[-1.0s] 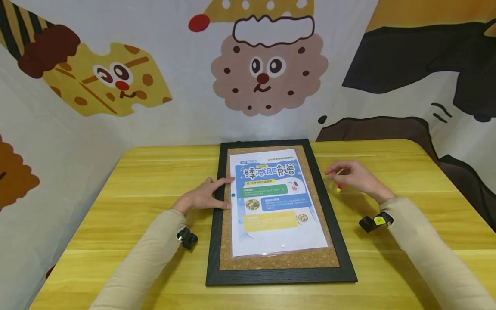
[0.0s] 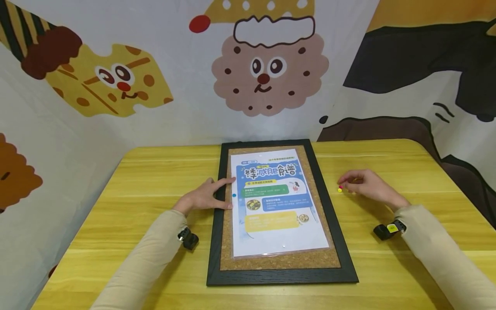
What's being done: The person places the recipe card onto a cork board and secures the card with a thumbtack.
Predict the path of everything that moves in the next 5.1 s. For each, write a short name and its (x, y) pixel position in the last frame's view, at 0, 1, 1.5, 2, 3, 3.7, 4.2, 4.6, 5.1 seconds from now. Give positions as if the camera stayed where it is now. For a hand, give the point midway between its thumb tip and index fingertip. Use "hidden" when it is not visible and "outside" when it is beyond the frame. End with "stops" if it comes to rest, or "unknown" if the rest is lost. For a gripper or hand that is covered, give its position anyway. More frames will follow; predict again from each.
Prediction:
pink thumbtack: (340, 186) (337, 185) hidden hidden (319, 174) (311, 178) (307, 182) stops
right hand: (343, 184) (338, 185) (335, 184) (330, 178) (319, 176) (311, 179) (307, 183) stops

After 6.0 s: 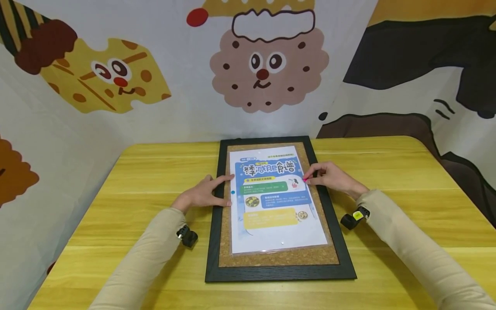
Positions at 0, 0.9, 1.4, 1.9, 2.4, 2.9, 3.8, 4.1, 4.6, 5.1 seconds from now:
right hand: (307, 181) (307, 180) (306, 181) (306, 181) (305, 181) (306, 181) (327, 177) (331, 179) (337, 183) (338, 187)

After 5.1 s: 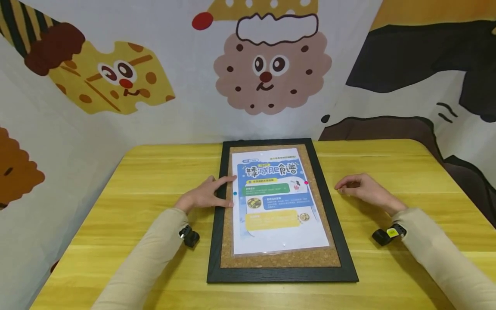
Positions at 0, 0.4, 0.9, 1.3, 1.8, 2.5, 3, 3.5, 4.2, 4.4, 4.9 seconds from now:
yellow thumbtack: (340, 190) hidden hidden hidden (322, 185) (311, 193) (304, 201) (296, 208) (289, 220) (287, 224) (285, 233)
right hand: (340, 189) (339, 188) (332, 188) (329, 185) (321, 189) (311, 197) (303, 205) (297, 211) (290, 224) (288, 229) (284, 239)

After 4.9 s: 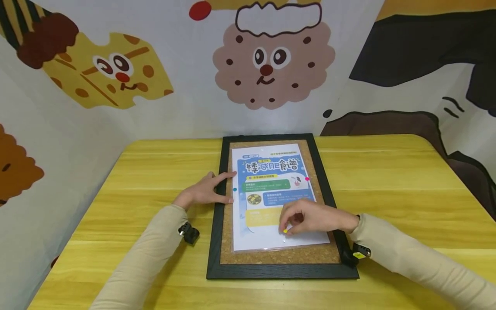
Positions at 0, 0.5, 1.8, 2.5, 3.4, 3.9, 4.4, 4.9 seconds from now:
yellow thumbtack: (285, 231) (285, 237) (284, 239) stops

